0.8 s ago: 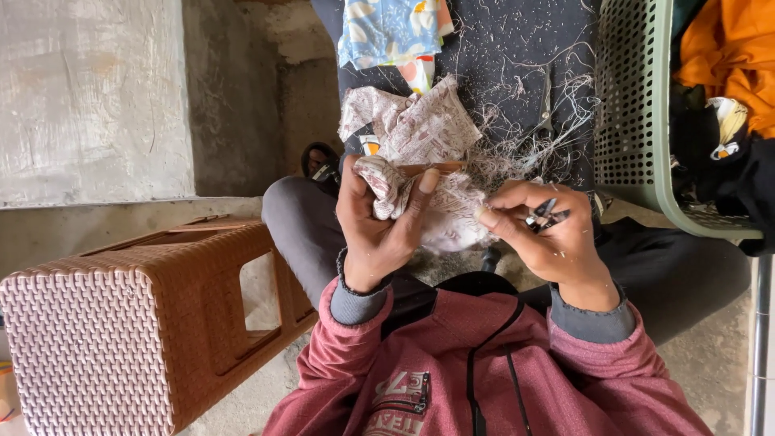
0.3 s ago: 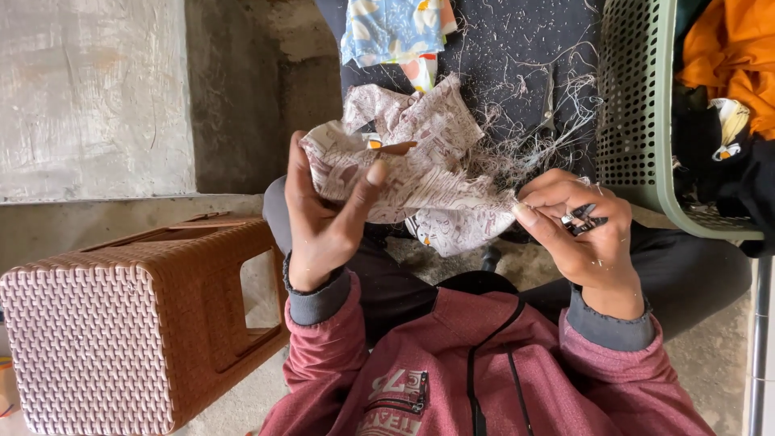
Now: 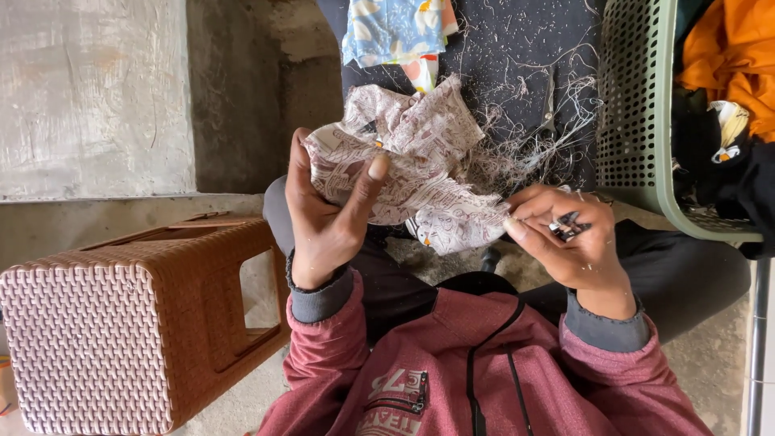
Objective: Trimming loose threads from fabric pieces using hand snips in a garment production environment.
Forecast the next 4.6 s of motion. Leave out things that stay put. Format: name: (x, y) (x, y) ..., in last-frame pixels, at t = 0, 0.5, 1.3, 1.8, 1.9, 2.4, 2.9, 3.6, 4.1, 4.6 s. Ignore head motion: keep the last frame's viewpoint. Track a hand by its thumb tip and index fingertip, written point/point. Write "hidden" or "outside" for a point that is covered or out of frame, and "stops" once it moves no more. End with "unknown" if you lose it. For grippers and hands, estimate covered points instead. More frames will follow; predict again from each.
pale pink patterned fabric piece: (412, 179) (417, 181) (417, 183) (415, 186) (410, 181) (398, 181) (401, 175) (413, 174) (423, 170) (409, 163)
black thread snips: (568, 226) (520, 223) (531, 195) (496, 203) (501, 207) (546, 219) (559, 198) (552, 209) (556, 211) (525, 229)
left hand: (376, 163)/(350, 142) (402, 171)/(375, 155) (401, 168)/(369, 161) (402, 173)/(358, 169) (394, 165)/(353, 154) (341, 142)/(301, 155) (334, 137)/(294, 136) (352, 110)/(336, 106) (331, 102)/(316, 113) (298, 77)/(284, 85)
right hand: (511, 229)/(508, 224) (462, 236)/(455, 220) (478, 201)/(468, 165) (442, 236)/(450, 221) (445, 233)/(467, 233) (487, 218)/(483, 217) (498, 196)/(502, 202) (504, 205)/(508, 213) (507, 198)/(509, 204) (474, 253)/(486, 246)

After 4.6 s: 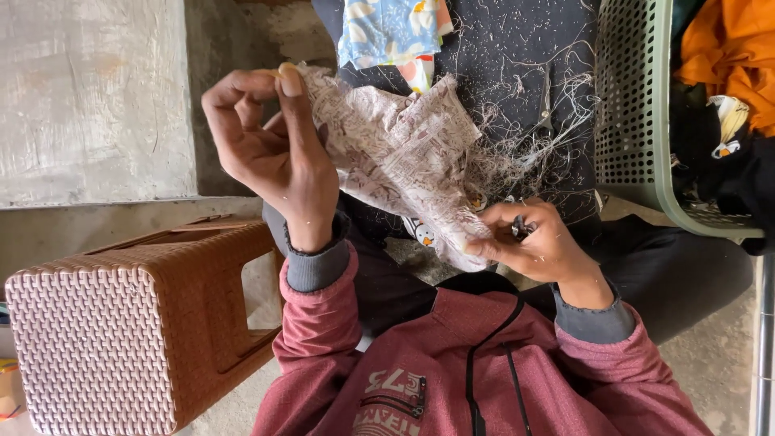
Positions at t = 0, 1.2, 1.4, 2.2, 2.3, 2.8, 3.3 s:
pale pink patterned fabric piece: (402, 163) (442, 208) (449, 201) (395, 155) (395, 152) (419, 162) (445, 179)
black thread snips: (521, 228) (538, 214) (538, 210) (518, 207) (529, 209) (560, 185) (559, 189)
left hand: (287, 81)/(273, 89) (461, 180)/(457, 197) (452, 166)/(448, 184) (315, 40)/(308, 75) (300, 39)/(287, 79) (341, 112)/(340, 123) (446, 190)/(450, 166)
right hand: (471, 252)/(482, 245) (478, 222)/(480, 226) (475, 232)/(472, 214) (467, 234)/(476, 236) (474, 231)/(482, 235) (505, 183)/(504, 188) (508, 193)/(503, 189)

